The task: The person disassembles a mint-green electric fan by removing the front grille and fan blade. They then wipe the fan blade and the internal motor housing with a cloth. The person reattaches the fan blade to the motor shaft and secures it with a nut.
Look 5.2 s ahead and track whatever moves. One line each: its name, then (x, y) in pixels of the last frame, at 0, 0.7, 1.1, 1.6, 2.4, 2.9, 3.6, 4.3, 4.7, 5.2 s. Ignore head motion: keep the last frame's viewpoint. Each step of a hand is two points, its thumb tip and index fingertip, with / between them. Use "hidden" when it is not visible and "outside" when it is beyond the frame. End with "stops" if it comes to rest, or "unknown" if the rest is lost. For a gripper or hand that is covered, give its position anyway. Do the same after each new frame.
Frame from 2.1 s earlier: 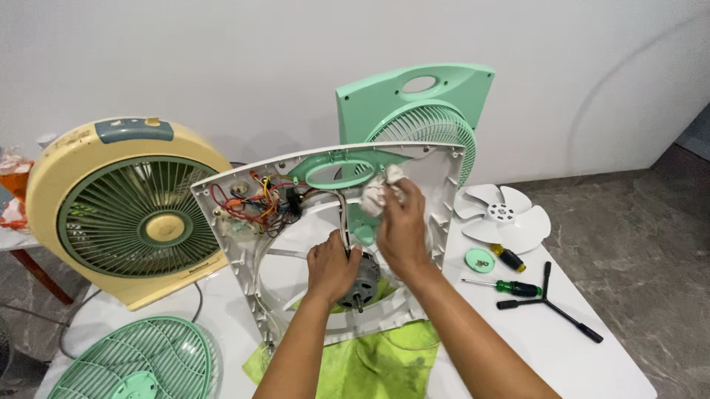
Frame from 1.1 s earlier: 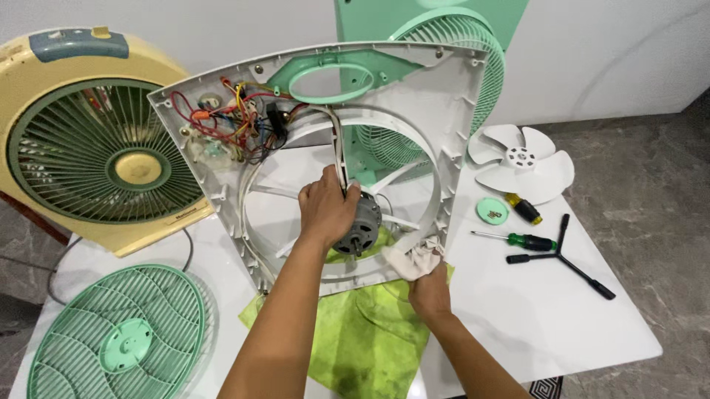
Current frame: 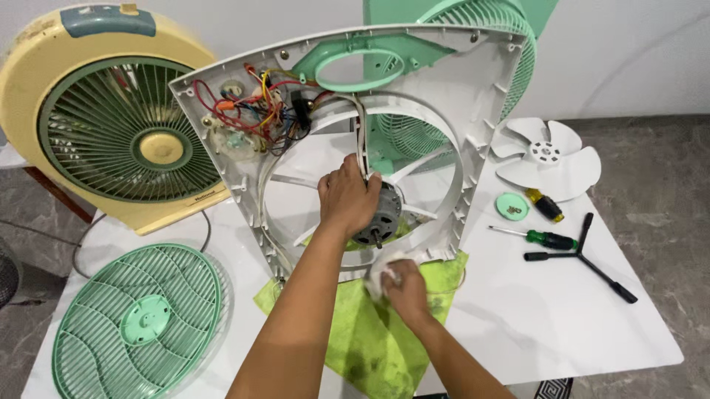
white wiping cloth: (383, 274) (381, 254) (356, 273) (308, 267) (348, 279) (336, 282) (270, 190) (239, 207) (221, 192) (495, 100)
white fan housing with motor: (357, 175) (378, 175) (375, 169) (385, 174) (377, 173) (376, 172) (377, 188) (371, 193) (372, 206) (369, 198)
left hand: (378, 176)/(357, 161) (280, 211)/(217, 214) (263, 201)/(255, 174) (278, 211)/(260, 177) (271, 212)/(257, 178) (268, 214)/(262, 179) (244, 194)/(285, 194) (231, 199)/(277, 195) (241, 200)/(276, 195) (238, 200)/(261, 195)
right hand: (385, 276)/(387, 266) (375, 269)/(378, 248) (358, 295)/(355, 272) (311, 295)/(305, 277) (355, 295)/(348, 282) (342, 295)/(340, 291) (252, 205)/(253, 186) (242, 223)/(233, 200) (156, 88)/(158, 76) (517, 33)/(504, 39)

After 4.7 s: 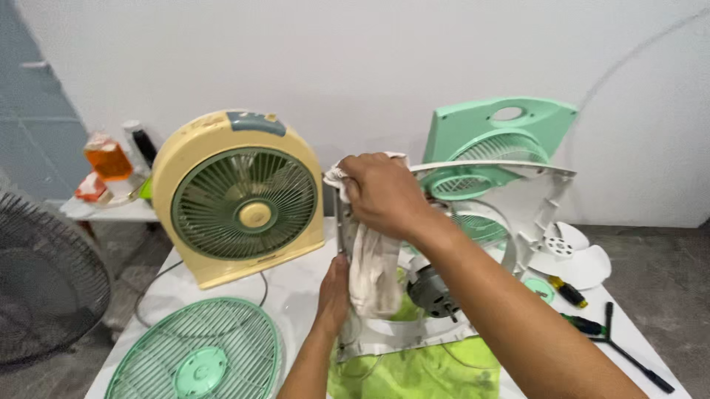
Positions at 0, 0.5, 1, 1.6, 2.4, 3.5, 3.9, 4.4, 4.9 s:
white wiping cloth: (372, 244) (533, 197) (430, 184) (524, 264) (528, 265) (511, 341) (510, 343) (506, 344) (507, 329)
white fan housing with motor: (438, 266) (425, 261) (422, 265) (408, 263) (417, 266) (416, 338) (415, 340) (412, 337) (411, 326)
left hand: (340, 254)/(353, 253) (331, 254)/(334, 253) (326, 257)/(334, 255) (316, 264)/(329, 262) (317, 265)/(339, 286) (337, 317)/(339, 328) (336, 323)/(335, 333) (336, 319)/(333, 330) (346, 307)/(326, 305)
right hand: (349, 178)/(343, 170) (548, 159)/(537, 160) (388, 172)/(377, 168) (524, 248)/(527, 232) (509, 261)/(517, 261) (479, 311)/(490, 318) (477, 312)/(488, 317) (473, 310)/(489, 304) (493, 303)/(498, 306)

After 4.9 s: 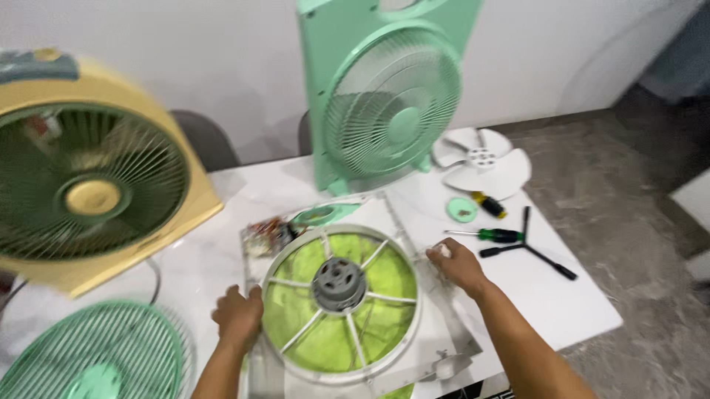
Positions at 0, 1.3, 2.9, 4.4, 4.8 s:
white wiping cloth: (444, 277) (499, 230) (328, 284) (399, 220) (383, 240)
white fan housing with motor: (342, 290) (371, 389) stops
white fan blade: (481, 160) (472, 178) (363, 249) (330, 218) (325, 216)
left hand: (258, 289)/(236, 289) (465, 180)/(460, 186) (262, 277)/(325, 240) (224, 313)/(277, 243) (211, 316)/(266, 242)
right hand: (427, 252)/(435, 252) (513, 182)/(510, 188) (367, 190)/(343, 187) (388, 266)/(386, 247) (386, 284)/(379, 260)

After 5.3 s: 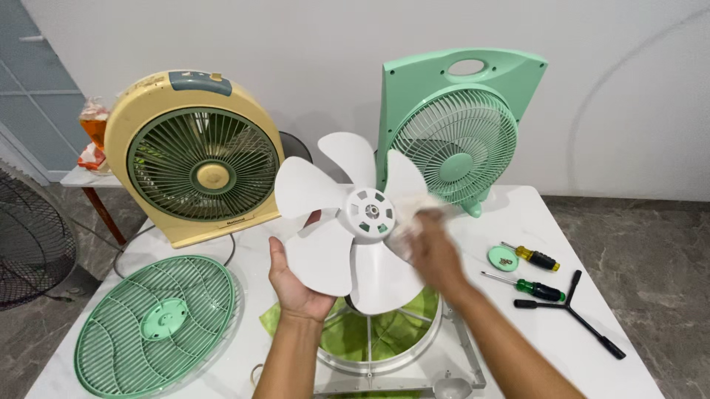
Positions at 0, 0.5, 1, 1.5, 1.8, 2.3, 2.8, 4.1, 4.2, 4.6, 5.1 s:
white wiping cloth: (413, 215) (438, 212) (438, 195) (394, 185) (389, 178) (352, 215) (335, 237) (363, 229) (365, 263) (364, 262) (425, 186)
white fan blade: (367, 215) (375, 220) (387, 261) (412, 253) (395, 251) (387, 233) (372, 229) (370, 211) (360, 201) (354, 197) (364, 191)
left hand: (270, 236)/(319, 211) (280, 230)/(325, 220) (325, 209)/(324, 208) (360, 239)/(358, 218) (357, 249)/(356, 230) (315, 229)/(348, 219) (291, 225)/(343, 219) (293, 233)/(313, 209) (280, 229)/(305, 206) (268, 227)/(291, 203) (273, 205)/(273, 191)
right hand: (411, 237)/(417, 218) (441, 221)/(444, 204) (450, 206)/(446, 188) (372, 209)/(377, 172) (387, 182)/(401, 160) (343, 260)/(342, 230) (332, 271)/(329, 243) (368, 268)/(365, 232) (365, 292)/(359, 254) (358, 301)/(355, 277) (424, 203)/(429, 192)

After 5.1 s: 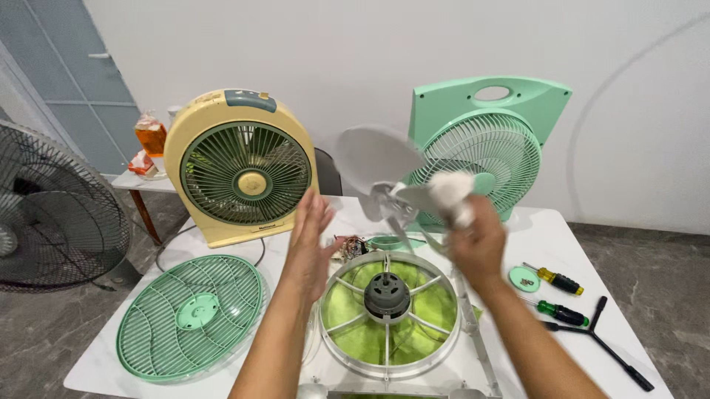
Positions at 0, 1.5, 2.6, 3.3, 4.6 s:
white wiping cloth: (451, 197) (394, 249) (364, 241) (365, 249) (385, 176)
white fan blade: (394, 199) (377, 206) (406, 234) (404, 247) (407, 257)
left hand: (314, 206)/(310, 195) (345, 236)/(368, 228) (388, 291)/(388, 257) (357, 252)/(381, 253) (381, 273)/(381, 262)
right hand: (451, 213)/(456, 203) (377, 279)/(376, 258) (374, 265)/(361, 236) (395, 289)/(380, 266) (379, 192)/(381, 170)

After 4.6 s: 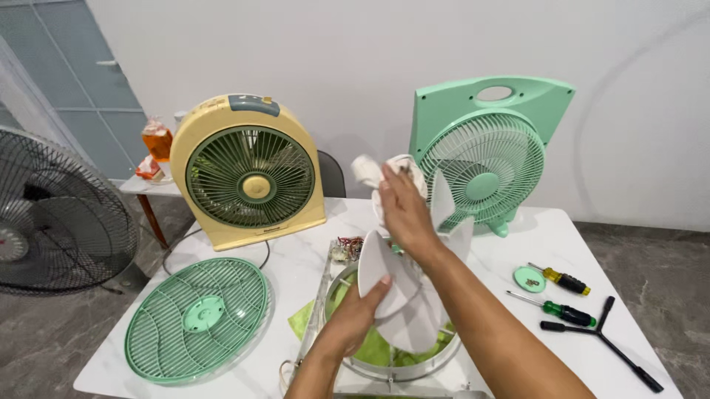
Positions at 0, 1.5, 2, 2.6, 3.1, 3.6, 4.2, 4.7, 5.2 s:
white wiping cloth: (388, 180) (360, 282) (378, 285) (345, 248) (353, 259) (389, 296) (352, 225) (337, 249) (396, 183)
white fan blade: (410, 260) (384, 227) (380, 226) (394, 238) (390, 245) (390, 247) (415, 260) (391, 245) (384, 260)
left hand: (385, 276)/(385, 265) (345, 241)/(372, 244) (334, 240)/(371, 242) (309, 246)/(375, 242) (320, 261)/(371, 252) (318, 227)/(349, 232) (334, 248)/(357, 246) (317, 244)/(360, 248) (372, 265)/(377, 260)
right hand: (383, 196)/(385, 173) (368, 297)/(364, 268) (381, 288)/(374, 263) (348, 279)/(342, 248) (368, 302)/(365, 266) (397, 314)/(379, 304) (345, 243)/(344, 217) (349, 272)/(342, 248) (386, 203)/(398, 183)

